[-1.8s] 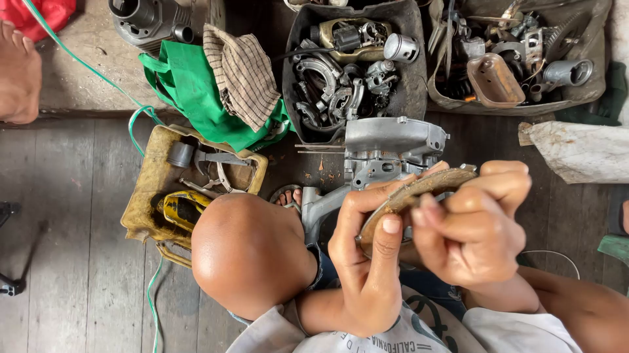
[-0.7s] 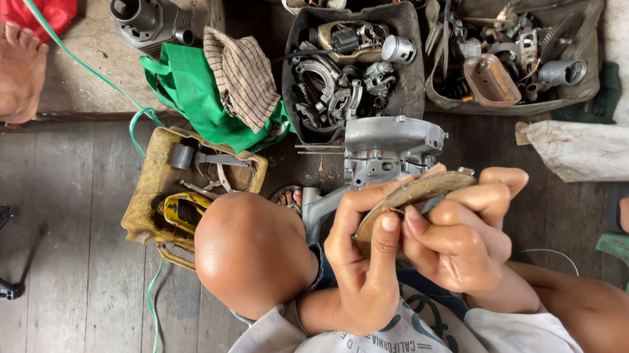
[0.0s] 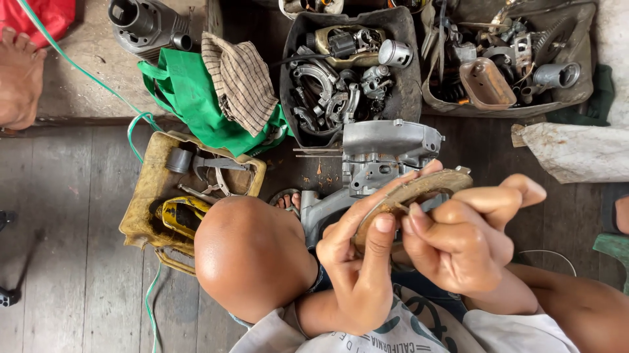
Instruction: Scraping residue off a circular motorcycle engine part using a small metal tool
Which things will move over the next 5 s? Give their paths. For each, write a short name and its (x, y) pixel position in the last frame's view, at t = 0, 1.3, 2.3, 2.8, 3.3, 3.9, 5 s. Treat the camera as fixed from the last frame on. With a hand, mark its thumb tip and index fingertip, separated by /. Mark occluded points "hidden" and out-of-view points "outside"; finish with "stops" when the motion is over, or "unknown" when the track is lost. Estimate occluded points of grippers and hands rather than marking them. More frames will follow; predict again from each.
brown ring-shaped clutch plate: (413, 202) (437, 213) (485, 226) (501, 208) (468, 199) (433, 198) (425, 190)
small metal scraper blade: (403, 209) (443, 199) (544, 230) (603, 248) (478, 193) (449, 182) (434, 184)
left hand: (384, 217)/(406, 177) (405, 222)/(427, 191) (457, 219)/(472, 172) (480, 207)/(474, 192) (432, 193)/(456, 158) (399, 204)/(433, 166) (387, 198)/(422, 159)
right hand: (417, 216)/(422, 228) (449, 203)/(450, 221) unknown

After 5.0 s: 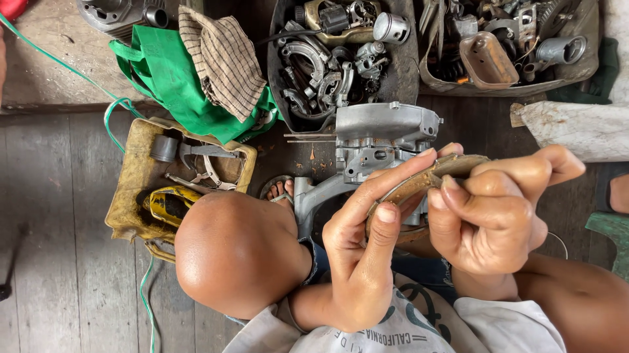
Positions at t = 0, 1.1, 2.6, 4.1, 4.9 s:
brown ring-shaped clutch plate: (429, 196) (409, 189) (431, 199) (427, 178) (409, 180)
small metal scraper blade: (436, 182) (403, 186) (439, 192) (409, 187) (386, 201)
left hand: (386, 209)/(425, 158) (369, 204)/(404, 157) (401, 239)/(427, 174) (386, 208)/(412, 154) (376, 206)/(401, 155)
right hand: (444, 186)/(454, 199) (414, 192)/(420, 201) (453, 192)/(440, 204) (424, 185)/(415, 199) (401, 199)/(400, 208)

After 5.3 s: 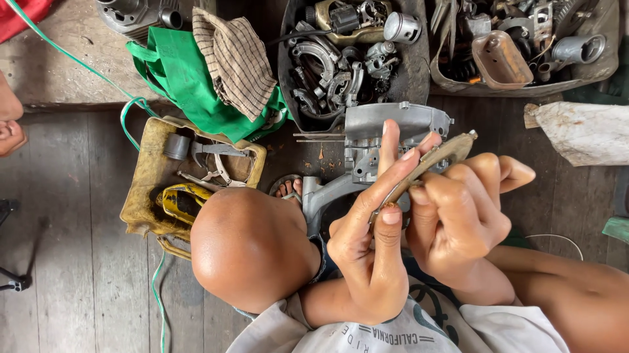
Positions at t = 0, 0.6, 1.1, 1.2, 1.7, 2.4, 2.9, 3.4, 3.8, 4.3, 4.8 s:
brown ring-shaped clutch plate: (423, 180) (422, 185) (428, 182) (425, 186) (432, 191) (437, 188) (431, 182) (434, 187) (440, 184) (485, 223) (515, 212)
small metal scraper blade: (417, 182) (431, 176) (421, 185) (400, 200) (445, 179) (436, 185) (404, 199) (411, 200) (405, 198) outside outside
left hand: (389, 208)/(415, 156) (390, 215)/(413, 160) (390, 208)/(418, 159) (384, 205)/(415, 159) (401, 217)/(428, 166) (400, 216)/(431, 169) (392, 206)/(424, 159) (396, 209)/(427, 162) (391, 210)/(422, 158) (437, 232)/(474, 176) (473, 234)/(502, 178)
right hand: (424, 186)/(422, 199) (439, 180)/(438, 187) (431, 189)/(428, 194) (427, 194)/(414, 202) (460, 182)/(454, 191) (451, 191)/(441, 200) (431, 194)/(418, 207) (438, 198)/(425, 210) (419, 206)/(421, 209) (621, 204)/(588, 182) (608, 209)/(590, 182)

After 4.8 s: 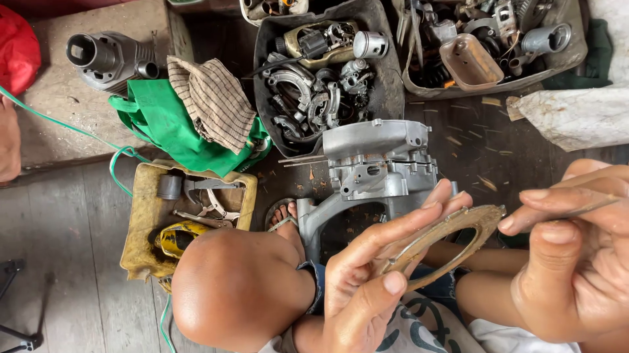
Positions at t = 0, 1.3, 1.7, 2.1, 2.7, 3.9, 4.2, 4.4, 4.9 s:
brown ring-shaped clutch plate: (442, 249) (426, 223) (415, 236) (400, 246) (383, 244) (381, 236) (373, 231) (376, 230) (387, 240)
small metal scraper blade: (585, 208) (588, 218) (443, 209) (434, 214) (417, 211) (404, 202) (383, 214) (377, 217) (400, 213)
left hand: (401, 278)/(434, 212) (372, 235)/(394, 192) (367, 259)/(392, 206) (350, 287)/(391, 226) (341, 285)/(381, 215) (350, 278)/(379, 207) (339, 273)/(373, 205) (337, 274)/(370, 203) (352, 282)/(379, 215)
right hand: (552, 224)/(536, 196) (542, 220)/(537, 199) (452, 226)/(463, 195) (438, 227)/(449, 213) (425, 222)/(431, 211) (410, 217)/(415, 202) (394, 225)/(395, 214) (389, 224)/(389, 215) (409, 223)/(414, 209)

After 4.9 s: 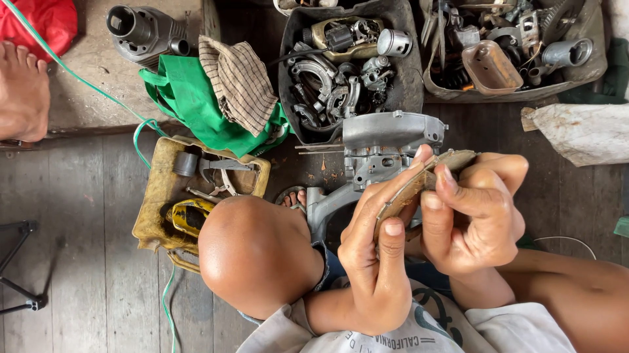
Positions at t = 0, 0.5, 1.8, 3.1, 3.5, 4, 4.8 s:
brown ring-shaped clutch plate: (425, 190) (413, 182) (427, 190) (403, 181) (422, 184) (423, 190) (412, 187)
small metal scraper blade: (429, 180) (389, 198) (426, 178) (378, 197) (411, 183) (418, 196) (398, 204)
left hand: (390, 223)/(416, 171) (375, 211)/(395, 164) (390, 217)/(412, 170) (365, 206)/(389, 162) (384, 214)/(410, 168) (382, 224)/(411, 178) (374, 219)/(404, 174)
right hand: (437, 190)/(443, 177) (403, 200)/(403, 196) (437, 189)/(441, 174) (393, 210)/(387, 200) (421, 191)/(422, 182) (418, 202)/(432, 202) (403, 214)/(408, 209)

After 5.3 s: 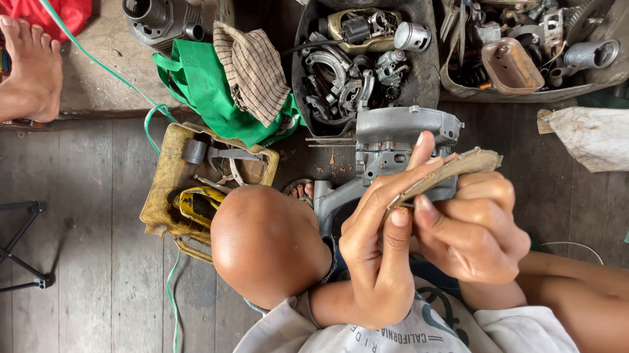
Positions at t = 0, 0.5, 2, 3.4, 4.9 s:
brown ring-shaped clutch plate: (444, 179) (445, 181) (448, 183) (427, 144) (438, 160)
small metal scraper blade: (409, 205) (418, 203) (419, 200) (525, 160) (411, 170)
left hand: (400, 209)/(430, 165) (401, 219)/(434, 172) (401, 212)/(435, 171) (394, 179)/(433, 126) (406, 170)/(430, 140)
right hand: (418, 205)/(423, 204) (429, 216)/(431, 206) (425, 209)/(428, 209) (534, 176)/(542, 178) (426, 174)/(432, 186)

